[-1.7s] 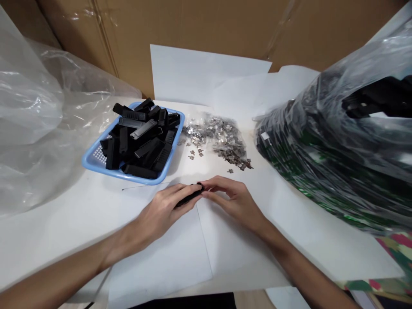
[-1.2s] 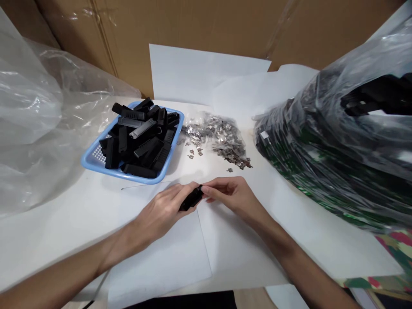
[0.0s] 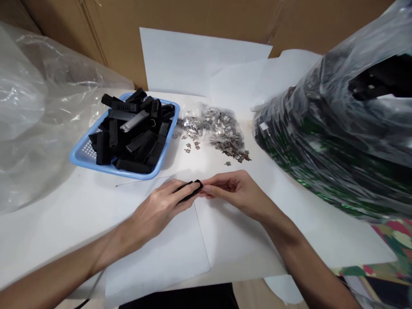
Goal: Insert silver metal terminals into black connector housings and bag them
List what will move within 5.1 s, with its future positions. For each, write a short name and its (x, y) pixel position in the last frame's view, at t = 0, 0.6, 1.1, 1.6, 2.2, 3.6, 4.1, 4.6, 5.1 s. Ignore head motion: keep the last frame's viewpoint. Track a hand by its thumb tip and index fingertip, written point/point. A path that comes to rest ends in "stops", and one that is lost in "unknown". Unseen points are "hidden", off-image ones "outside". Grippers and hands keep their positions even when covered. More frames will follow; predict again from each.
black connector housing: (191, 191) (189, 193) (189, 194) (190, 195) (181, 186) hidden hidden hidden hidden
black connector housing: (135, 121) (135, 121) (135, 121) (135, 121) (135, 121) (131, 124) (189, 180) (178, 170) (181, 172)
left hand: (195, 199)/(203, 185) (195, 200)/(205, 185) (195, 202)/(204, 187) (196, 204)/(204, 188) (193, 178)/(196, 183) (159, 130)/(151, 121) (193, 186)/(195, 172) (178, 171)/(188, 167) (179, 171)/(185, 177)
right hand: (203, 189)/(196, 185) (203, 192)/(195, 185) (203, 192)/(194, 188) (203, 192)/(195, 189) (200, 191)/(192, 176) unknown

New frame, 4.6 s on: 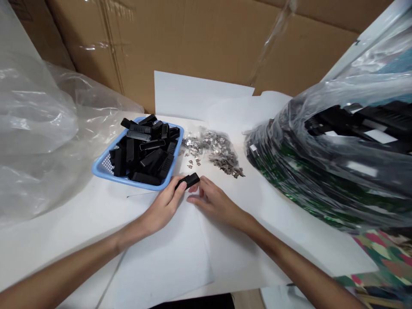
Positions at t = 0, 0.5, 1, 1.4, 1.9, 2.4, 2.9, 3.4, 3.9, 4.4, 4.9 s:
black connector housing: (187, 182) (190, 184) (192, 191) (198, 200) (197, 199) (196, 196) (198, 195) (196, 199) (194, 194) (194, 196) (196, 197)
flat silver metal plate: hidden (191, 201) (216, 178) (209, 187) (198, 199) (195, 196) (197, 195) (190, 202) hidden hidden hidden
small silver metal terminal: hidden hidden hidden hidden hidden hidden (230, 171) (202, 193) (209, 188) (207, 191) hidden
left hand: (187, 182)/(194, 180) (189, 182)/(192, 188) (198, 198)/(201, 188) (203, 207)/(203, 197) (201, 205)/(202, 199) (198, 202)/(200, 194) (195, 187)/(205, 200) (201, 204)/(206, 190) (198, 201)/(201, 187) (197, 203)/(203, 190) (200, 205)/(213, 191)
right hand: (189, 198)/(190, 194) (195, 202)/(192, 203) (215, 182)/(214, 178) (212, 195)/(206, 185) (201, 201)/(194, 190) (229, 172)/(228, 170) (232, 169)/(232, 170) (207, 192)/(206, 191) (212, 192)/(211, 185) (215, 196)/(207, 193) (211, 201)/(217, 172)

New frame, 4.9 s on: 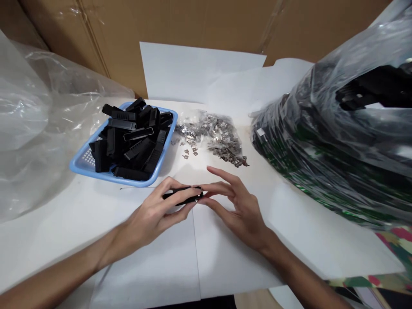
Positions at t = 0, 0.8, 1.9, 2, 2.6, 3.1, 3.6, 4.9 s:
black connector housing: (183, 196) (179, 199) (176, 198) (178, 197) (181, 211) (179, 205) (179, 207) hidden
left hand: (188, 204)/(203, 189) (188, 197)/(196, 193) (190, 206)/(188, 191) (188, 204)/(189, 193) (182, 211)/(192, 200) (183, 209)/(195, 197) (186, 210)/(197, 199) (144, 139)/(142, 135)
right hand: (202, 199)/(207, 167) (206, 203)/(189, 186) (197, 187)/(194, 186) (194, 192)/(192, 183) (188, 198)/(194, 191) (192, 206)/(185, 193) (194, 207)/(188, 197) unknown

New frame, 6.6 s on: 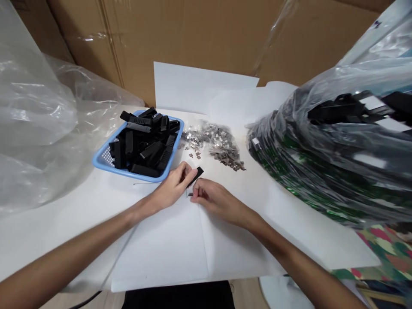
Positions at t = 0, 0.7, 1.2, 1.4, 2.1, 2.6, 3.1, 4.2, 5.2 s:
black connector housing: (195, 176) (194, 182) (197, 186) (198, 185) (206, 181) (202, 186) (196, 184) stops
flat silver metal plate: (191, 195) (211, 178) (198, 187) (198, 187) (206, 183) (200, 187) hidden hidden hidden
small silver metal terminal: hidden hidden hidden hidden hidden (237, 168) (215, 177) (204, 178) hidden
left hand: (198, 169)/(191, 179) (201, 174)/(204, 191) (201, 181)/(198, 193) (200, 180)/(203, 194) (205, 187)/(202, 179) (207, 193)/(210, 182) (207, 191)/(206, 178) (204, 192)/(204, 182) (198, 197)/(212, 189)
right hand: (192, 198)/(195, 198) (212, 181)/(210, 176) (204, 189)/(196, 183) (204, 188)/(198, 178) (237, 166)/(236, 169) (239, 168)/(238, 170) (216, 180)/(213, 171) (214, 184)/(205, 178) (209, 188)/(207, 182)

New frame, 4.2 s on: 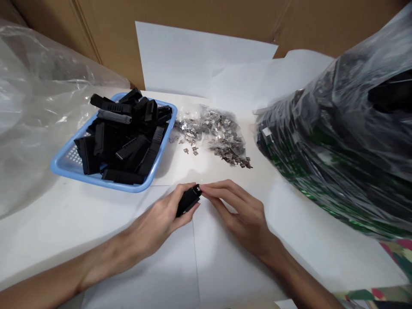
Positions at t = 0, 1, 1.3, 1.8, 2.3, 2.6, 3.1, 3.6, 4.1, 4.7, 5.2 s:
black connector housing: (189, 200) (190, 196) (191, 195) (184, 195) (194, 161) (195, 173) (178, 211) (175, 202) (180, 200) (184, 203) (187, 207)
left hand: (198, 205)/(199, 189) (190, 211)/(209, 201) (190, 206)/(206, 199) (192, 193)/(196, 199) (210, 187)/(203, 187) (193, 163)/(197, 186) (190, 247)/(195, 220) (180, 232)/(187, 210) (184, 231)/(190, 211) (189, 216)/(196, 202) (197, 215)/(192, 209)
right hand: (211, 196)/(198, 190) (204, 202)/(202, 194) (201, 200)/(199, 189) (208, 203)/(192, 195) (224, 200)/(228, 179) (214, 206)/(209, 188) (203, 177)/(192, 168) (182, 162)/(179, 163) (196, 168)/(194, 173) (212, 199)/(206, 190) (208, 196)/(208, 190)

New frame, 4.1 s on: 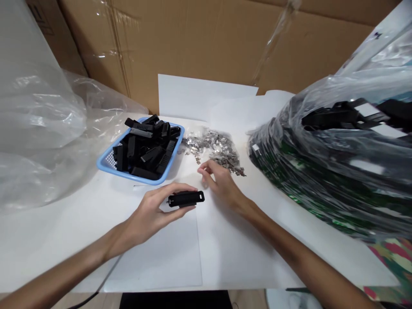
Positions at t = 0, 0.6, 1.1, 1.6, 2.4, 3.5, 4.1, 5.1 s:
black connector housing: (186, 198) (189, 203) (191, 209) (196, 213) (194, 211) (195, 212) (187, 205) outside
small silver metal terminal: hidden (211, 187) (207, 192) (202, 192) hidden hidden hidden hidden
left hand: (191, 207)/(195, 192) (194, 205)/(199, 194) (200, 206)/(196, 201) (201, 207)/(197, 204) (201, 207)/(206, 194) (202, 209)/(212, 198) (198, 191)/(199, 206) (153, 153)/(147, 154)
right hand: (199, 170)/(198, 174) (211, 189)/(207, 185) (209, 190)/(209, 187) (206, 195)/(203, 193) (207, 202)/(203, 193) (206, 204)/(202, 197) (210, 202)/(201, 197) unknown

